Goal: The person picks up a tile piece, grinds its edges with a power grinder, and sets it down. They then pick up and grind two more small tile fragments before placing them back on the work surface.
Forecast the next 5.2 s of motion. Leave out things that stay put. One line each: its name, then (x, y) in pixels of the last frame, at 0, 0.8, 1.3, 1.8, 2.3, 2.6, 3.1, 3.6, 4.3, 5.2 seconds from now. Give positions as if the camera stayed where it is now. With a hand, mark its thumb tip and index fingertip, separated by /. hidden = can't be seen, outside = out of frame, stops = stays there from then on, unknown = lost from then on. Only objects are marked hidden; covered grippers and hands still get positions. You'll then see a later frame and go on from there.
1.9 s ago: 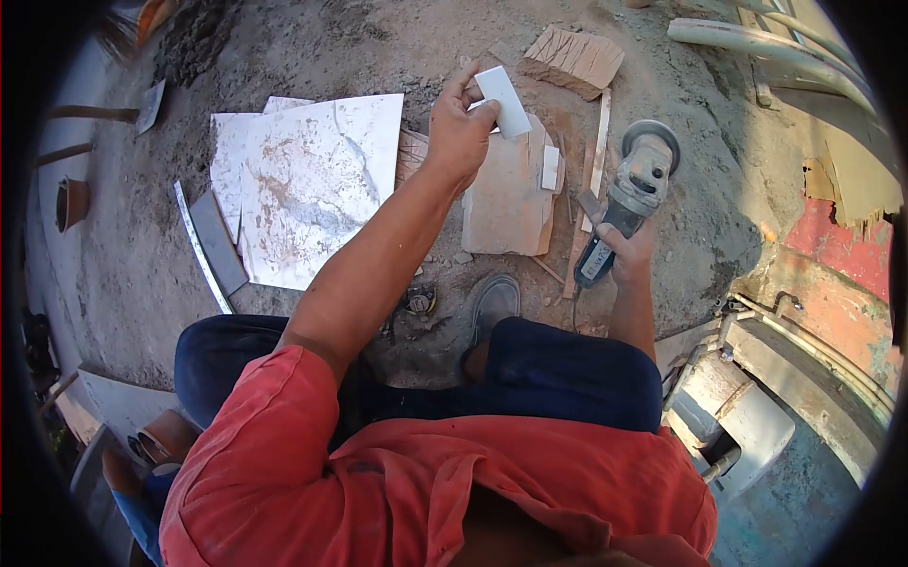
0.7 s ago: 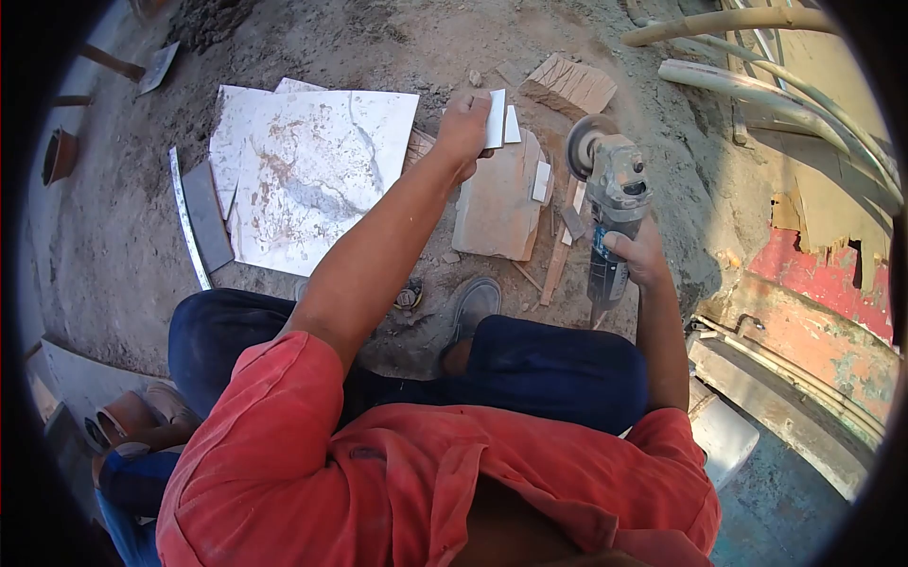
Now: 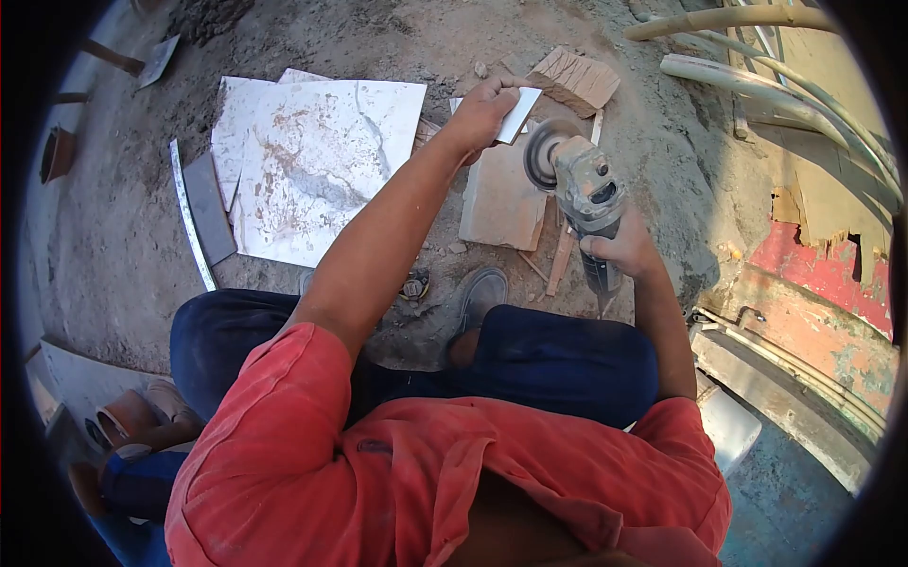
small white rectangular tile piece: (518, 115) (519, 127) (520, 128) stops
left hand: (520, 93)/(529, 90) (527, 112)/(536, 112) (526, 112)/(536, 114) (528, 116)/(539, 117) (526, 117)/(539, 120) (528, 120)/(541, 123) (531, 119)/(544, 122) stops

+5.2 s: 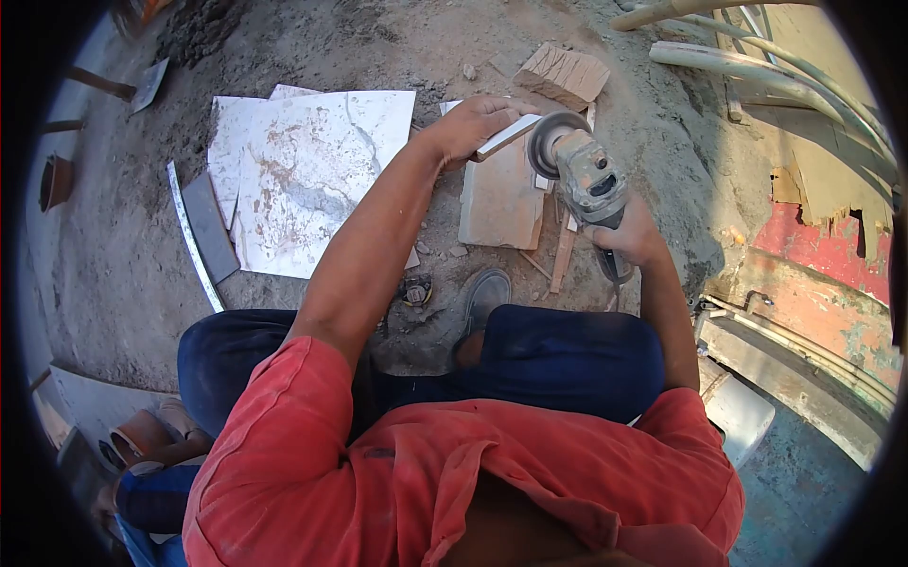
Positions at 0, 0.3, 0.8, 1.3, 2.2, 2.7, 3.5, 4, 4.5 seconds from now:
angle grinder: (590, 181) (592, 181) (604, 179) (581, 192) (580, 191) (584, 190) (581, 190) (586, 187) (616, 174)
small white rectangular tile piece: (508, 135) (508, 135) (509, 129) (524, 118) (526, 121) (523, 121) (524, 121) (526, 123) (507, 97)
left hand: (522, 116)/(538, 117) (524, 116)/(539, 117) (521, 107)/(537, 109) (522, 96)/(536, 96) (525, 99)/(542, 99) (525, 101)/(540, 102) (527, 101)/(542, 102) (528, 103)/(546, 103) (499, 74)/(496, 70)

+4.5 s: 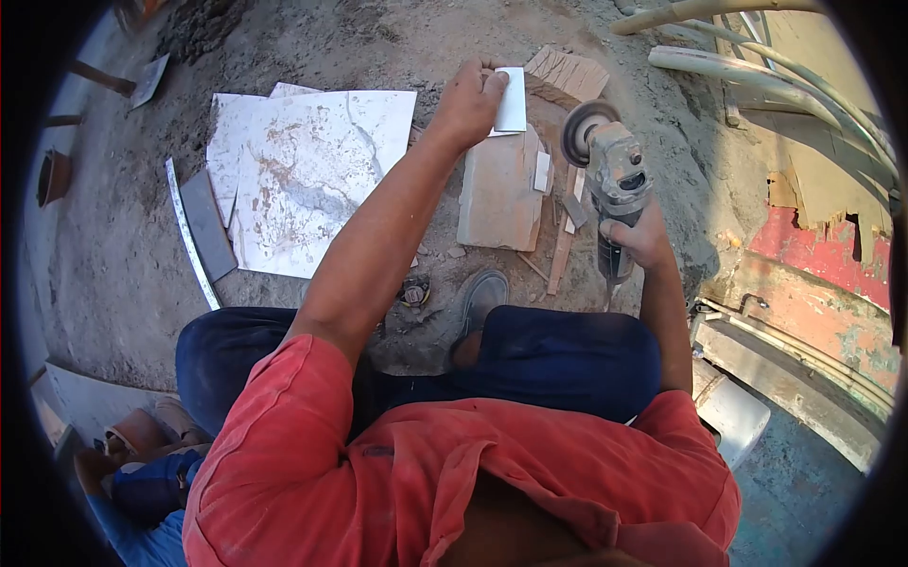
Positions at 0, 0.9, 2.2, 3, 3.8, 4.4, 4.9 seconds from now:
angle grinder: (616, 177) (637, 180) (599, 265) (581, 270) (576, 264) (572, 264) (589, 267)
small white rectangular tile piece: (509, 99) (521, 130) (538, 212) stops
left hand: (502, 76)/(499, 72) (508, 106)/(500, 105) (524, 230)/(538, 196) (515, 220)/(531, 206) (515, 229)/(531, 214) (519, 232)/(528, 221) (559, 311)/(536, 294)
right hand: (605, 229)/(601, 181) (621, 211)/(625, 176) (583, 283)/(585, 270) (564, 289)/(564, 275) (559, 282)/(566, 269) (554, 282)/(559, 270) (587, 279)/(578, 268)

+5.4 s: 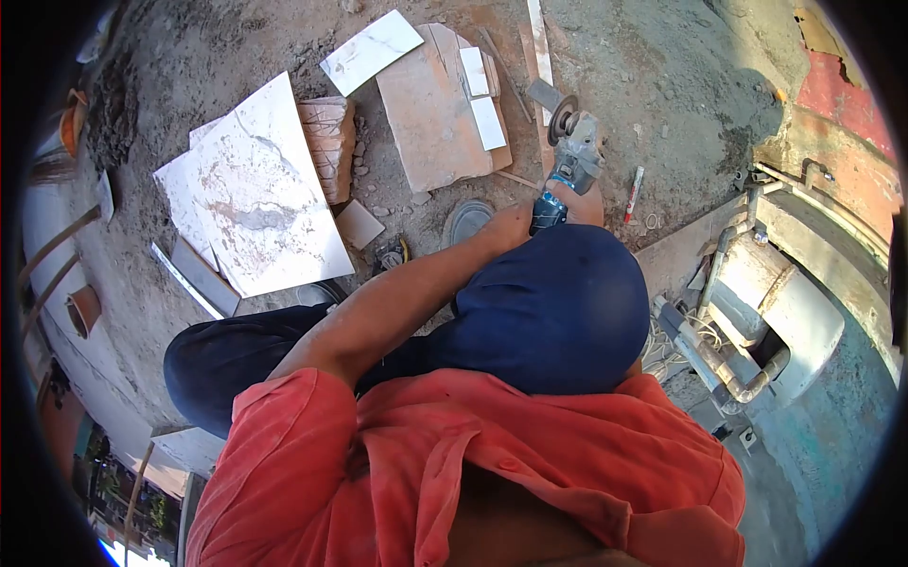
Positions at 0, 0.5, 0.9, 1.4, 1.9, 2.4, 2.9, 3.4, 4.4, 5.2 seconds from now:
angle grinder: (570, 160) (565, 159) (564, 167) (524, 192) (503, 181) (492, 158) (492, 151) (485, 145) (486, 155) (488, 161)
left hand: (548, 239)/(527, 212) (554, 242)/(534, 208) (552, 255)/(546, 214) (449, 145)/(479, 117) (450, 153)/(491, 131) (443, 157)/(439, 142) (448, 160)/(438, 142) stops
right hand: (548, 186)/(561, 165) (563, 191)/(549, 173) (538, 211)/(543, 179) (512, 234)/(547, 205) (494, 223)/(524, 200) (483, 207)/(512, 188) (482, 199)/(513, 179) (478, 197)/(511, 168) (479, 201)/(510, 178) (481, 209)/(513, 185)

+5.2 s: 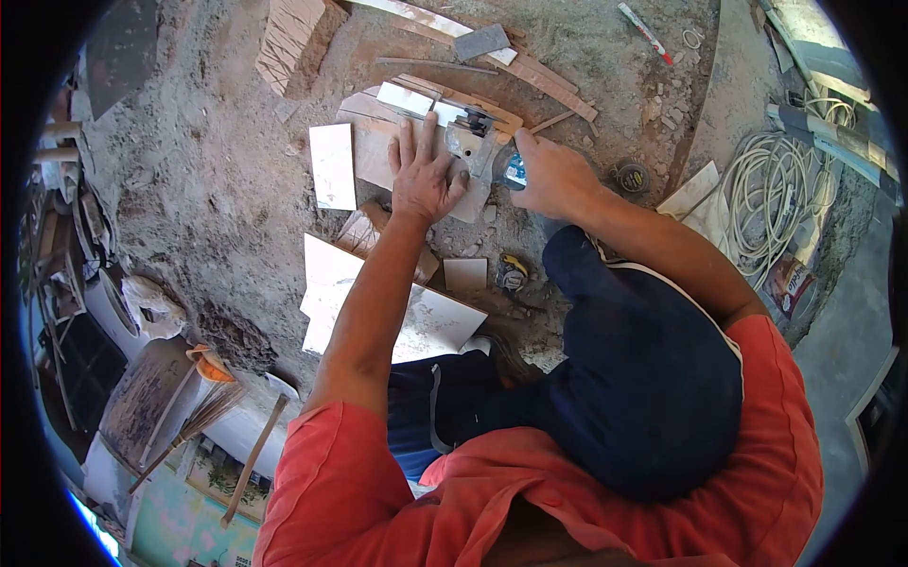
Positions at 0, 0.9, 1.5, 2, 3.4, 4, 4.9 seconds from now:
angle grinder: (485, 153) (475, 150) (474, 150) (467, 146) (483, 152) (483, 157) (474, 151)
right hand: (521, 195)/(528, 147) (511, 189)/(517, 147) (510, 189)/(516, 143) (501, 185)/(509, 140) (521, 194)/(526, 146) (523, 197)/(527, 147) (512, 190)/(518, 145)

